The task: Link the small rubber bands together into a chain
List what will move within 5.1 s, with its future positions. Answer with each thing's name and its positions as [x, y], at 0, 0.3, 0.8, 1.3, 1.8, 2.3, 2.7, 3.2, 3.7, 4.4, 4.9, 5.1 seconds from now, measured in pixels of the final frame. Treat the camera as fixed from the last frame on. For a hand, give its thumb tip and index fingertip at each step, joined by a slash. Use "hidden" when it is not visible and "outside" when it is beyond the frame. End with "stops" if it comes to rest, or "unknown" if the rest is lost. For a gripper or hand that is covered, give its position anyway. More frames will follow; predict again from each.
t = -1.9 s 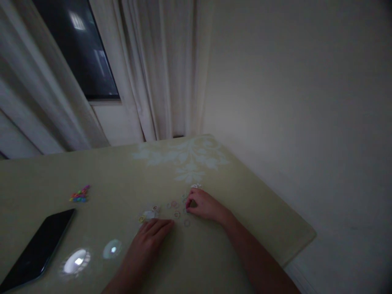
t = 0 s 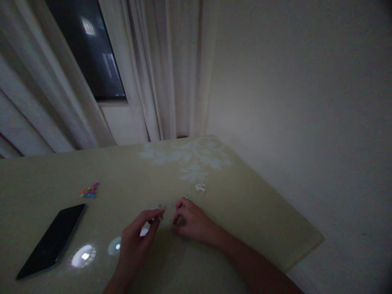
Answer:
left hand: [159, 218]/[162, 213] [162, 219]/[165, 215] [165, 223]/[171, 218] [162, 220]/[164, 215] stops
right hand: [172, 232]/[173, 225] [173, 237]/[175, 233] [166, 223]/[170, 223] [172, 209]/[172, 207] [170, 207]/[172, 212] [182, 190]/[179, 198] [188, 202]/[188, 200] [186, 198]/[186, 200] [166, 222]/[167, 222] [171, 217]/[172, 215] [166, 217]/[168, 219] [170, 209]/[171, 213]

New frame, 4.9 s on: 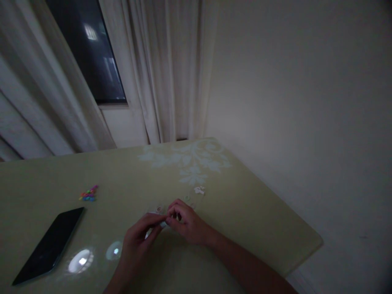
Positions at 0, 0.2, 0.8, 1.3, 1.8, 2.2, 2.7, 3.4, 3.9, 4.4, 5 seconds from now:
bunch of pale blue rubber bands: [164, 224] [162, 222] [164, 225] [166, 227] [168, 227] [165, 223] [169, 227] [168, 225] [156, 217] hidden hidden
left hand: [161, 225]/[165, 220] [162, 223]/[164, 220] [164, 225]/[166, 223] [163, 226]/[167, 224] [165, 228]/[168, 224] [163, 224]/[165, 220] [166, 226]/[170, 223] [164, 225]/[167, 221] [150, 218]/[156, 216] [148, 226]/[163, 218] [163, 230]/[176, 223]
right hand: [165, 221]/[167, 222] [169, 212]/[170, 216] [181, 215]/[181, 215] [174, 218]/[175, 217] [166, 224]/[169, 223] [192, 189]/[191, 190] [187, 196]/[186, 197] [171, 223]/[171, 222] [173, 208]/[175, 208] [181, 198]/[182, 198] [190, 203]/[189, 202]

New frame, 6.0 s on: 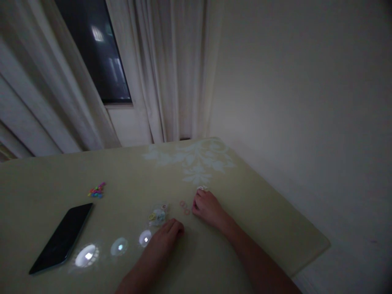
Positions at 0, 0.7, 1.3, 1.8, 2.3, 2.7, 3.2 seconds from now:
small pink rubber band: hidden hidden [181, 224] [180, 224] [179, 222] [176, 222] [175, 218]
small pink rubber band: [187, 212] [187, 212] [187, 212] [187, 212] [188, 213] [177, 221] [175, 218]
left hand: [178, 231]/[182, 236] [177, 229]/[185, 230] [177, 225]/[181, 225] [178, 224]/[181, 226] [177, 223]/[179, 224] [172, 223]/[177, 219] [174, 220]/[177, 219]
right hand: [193, 203]/[194, 205] [183, 204]/[185, 203] [186, 204]/[188, 203] [185, 203]/[186, 203] [189, 205]/[190, 205] [175, 224]/[175, 223] [181, 208]/[181, 207]

